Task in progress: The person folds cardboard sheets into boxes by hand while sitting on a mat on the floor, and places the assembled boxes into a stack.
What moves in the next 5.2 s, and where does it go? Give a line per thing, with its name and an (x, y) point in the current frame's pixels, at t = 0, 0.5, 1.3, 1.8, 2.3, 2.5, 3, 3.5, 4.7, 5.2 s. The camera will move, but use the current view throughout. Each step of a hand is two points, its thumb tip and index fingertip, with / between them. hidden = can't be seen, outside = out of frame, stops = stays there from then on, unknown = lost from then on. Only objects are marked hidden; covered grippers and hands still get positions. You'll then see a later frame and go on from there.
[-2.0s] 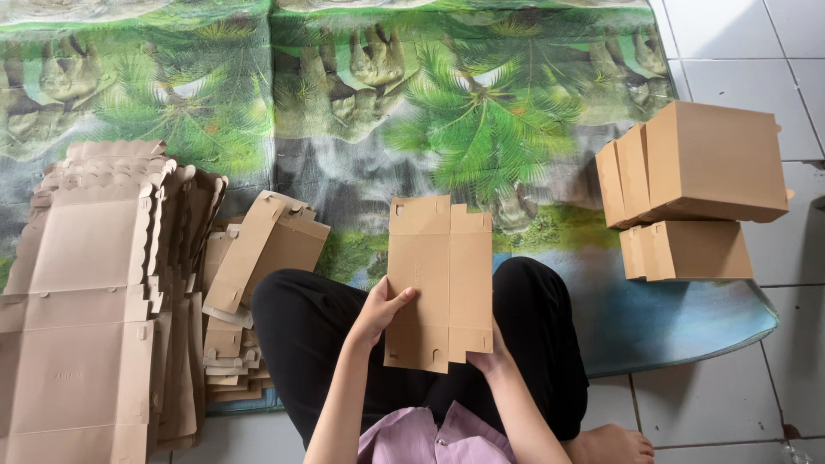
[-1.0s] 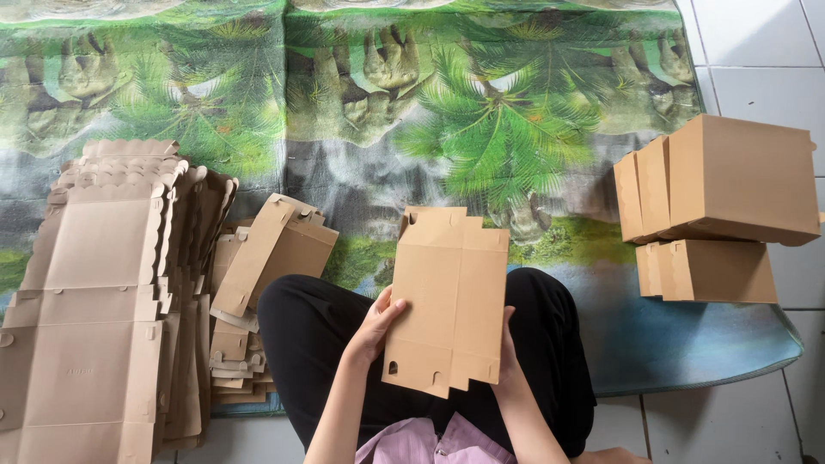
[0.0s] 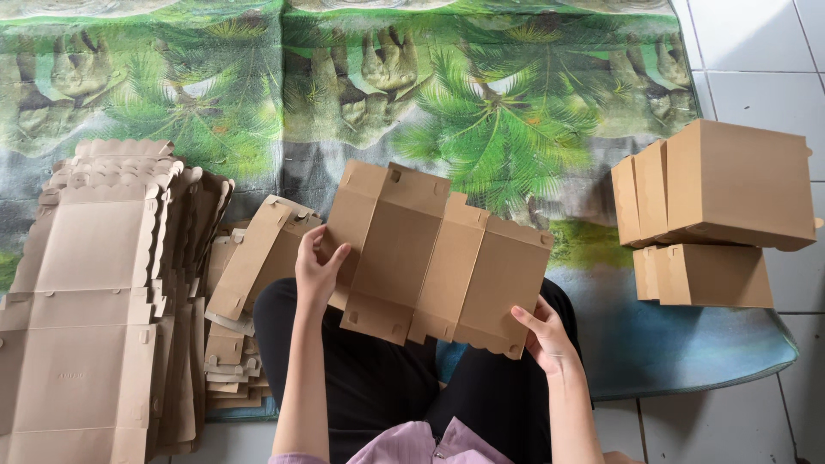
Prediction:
brown die-cut cardboard box blank: (436, 259) (450, 221) (425, 234) stops
left hand: (346, 244)/(322, 227) (385, 268)/(414, 229) (398, 272)/(387, 267) (388, 276)/(381, 257) (439, 314)/(425, 274) stops
right hand: (511, 308)/(517, 287) (458, 292)/(464, 291) (442, 294)/(432, 256) (440, 303)/(435, 269) (458, 283)/(473, 252) (461, 274)/(473, 251) (455, 290)/(448, 258) (456, 278)/(448, 241) (450, 308)/(448, 273) (448, 312)/(448, 279)

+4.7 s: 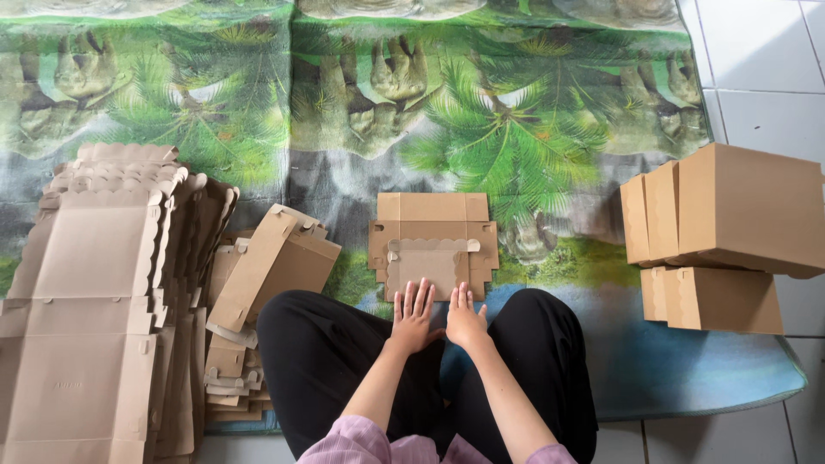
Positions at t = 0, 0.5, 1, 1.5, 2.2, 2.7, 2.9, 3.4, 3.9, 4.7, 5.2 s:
left hand: (446, 333)/(433, 289) (447, 332)/(433, 289) (446, 332)/(433, 289) (446, 334)/(433, 288) (443, 335)/(433, 290) (440, 333)/(434, 290) (438, 330)/(434, 289) (405, 309)/(395, 288) (421, 324)/(413, 291) (426, 332)/(416, 305) (426, 341)/(411, 305)
right hand: (459, 328)/(456, 291) (457, 333)/(457, 298) (465, 308)/(461, 273) (465, 286)/(460, 251) (455, 314)/(452, 284) (450, 323)/(449, 289) (452, 324)/(449, 290) (453, 332)/(451, 292) (453, 332)/(451, 292) (433, 319)/(403, 288) (422, 305)/(403, 273)

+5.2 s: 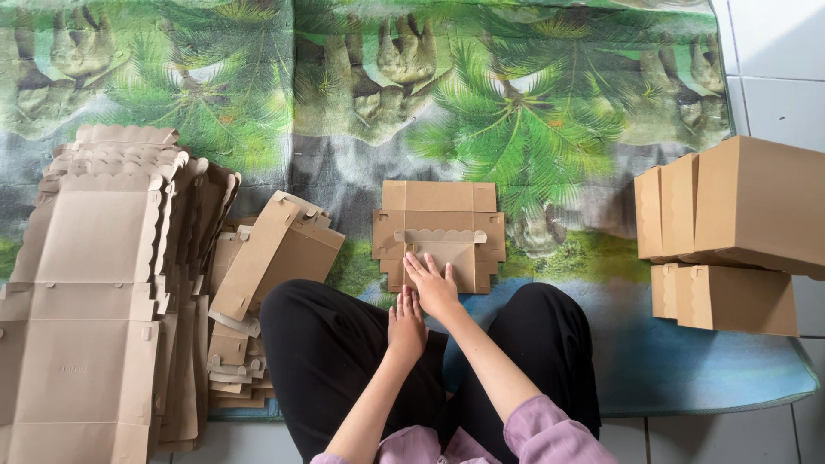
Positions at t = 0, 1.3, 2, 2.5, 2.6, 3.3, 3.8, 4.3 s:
left hand: (428, 330)/(413, 294) (425, 332)/(413, 294) (422, 333)/(415, 297) (421, 327)/(416, 293) (419, 321)/(417, 291) (443, 316)/(416, 279) (446, 339)/(415, 275) (448, 336)/(414, 273)
right hand: (425, 295)/(405, 261) (426, 275)/(404, 236) (436, 318)/(411, 280) (443, 325)/(416, 292) (446, 326)/(419, 292) (472, 288)/(473, 261) (470, 261)/(478, 215) (474, 257)/(469, 224)

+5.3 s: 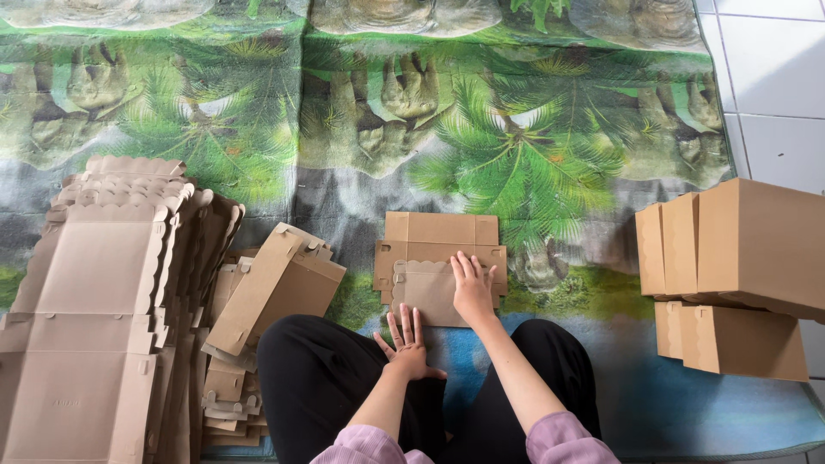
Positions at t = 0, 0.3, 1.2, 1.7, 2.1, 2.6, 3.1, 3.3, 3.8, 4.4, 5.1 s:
left hand: (449, 377)/(413, 310) (449, 378)/(414, 310) (450, 378)/(415, 310) (448, 377)/(414, 315) (449, 377)/(421, 319) (447, 375)/(414, 310) (448, 376)/(414, 311) (449, 377)/(414, 310) (450, 375)/(426, 323) (449, 372)/(415, 310) (448, 374)/(414, 310)
right hand: (465, 284)/(453, 258) (466, 281)/(454, 264) (453, 308)/(455, 277) (418, 300)/(432, 263) (399, 297)/(402, 264) (456, 318)/(443, 282) (475, 315)/(479, 279) (463, 317)/(463, 277) (412, 315)/(397, 284) (440, 319)/(424, 287) (471, 308)/(484, 273)

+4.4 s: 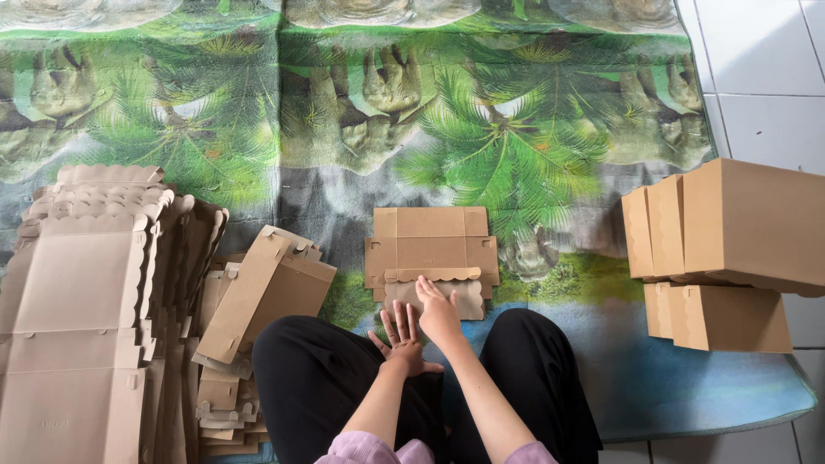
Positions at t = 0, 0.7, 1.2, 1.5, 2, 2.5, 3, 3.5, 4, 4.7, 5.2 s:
left hand: (446, 367)/(409, 307) (445, 369)/(408, 307) (446, 370)/(406, 306) (446, 369)/(407, 306) (444, 363)/(418, 313) (445, 370)/(411, 319) (446, 368)/(408, 307) (447, 366)/(408, 306) (446, 366)/(408, 304) (451, 369)/(412, 308) (405, 333)/(402, 310)
right hand: (434, 314)/(417, 283) (465, 301)/(476, 266) (458, 296)/(468, 253) (453, 300)/(461, 264) (395, 298)/(405, 267) (386, 313)/(378, 275) (464, 307)/(458, 270) (465, 328)/(458, 291) (465, 302)/(458, 267) (454, 344)/(457, 313) (453, 344)/(458, 314)

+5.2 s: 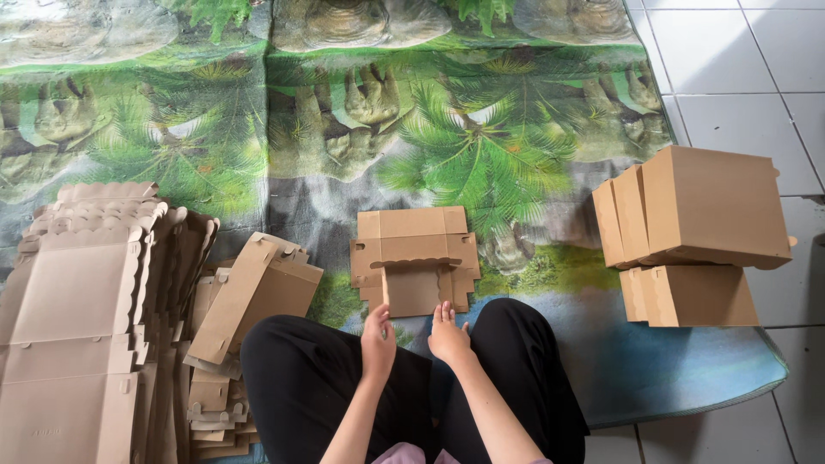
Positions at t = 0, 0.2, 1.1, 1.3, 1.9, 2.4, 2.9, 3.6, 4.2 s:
left hand: (389, 328)/(385, 306) (412, 343)/(395, 311) (418, 343)/(392, 310) (418, 349)/(396, 312) (393, 344)/(395, 317) (387, 339)/(395, 311) (381, 347)/(393, 313) (424, 351)/(392, 314) (425, 349)/(393, 311)
right hand: (435, 335)/(439, 307) (431, 334)/(440, 306) (393, 301)/(380, 273) (392, 300)/(380, 271) (403, 328)/(387, 297) (392, 301)/(382, 267) (415, 323)/(402, 321) (442, 323)/(438, 292) (443, 315)/(436, 283)

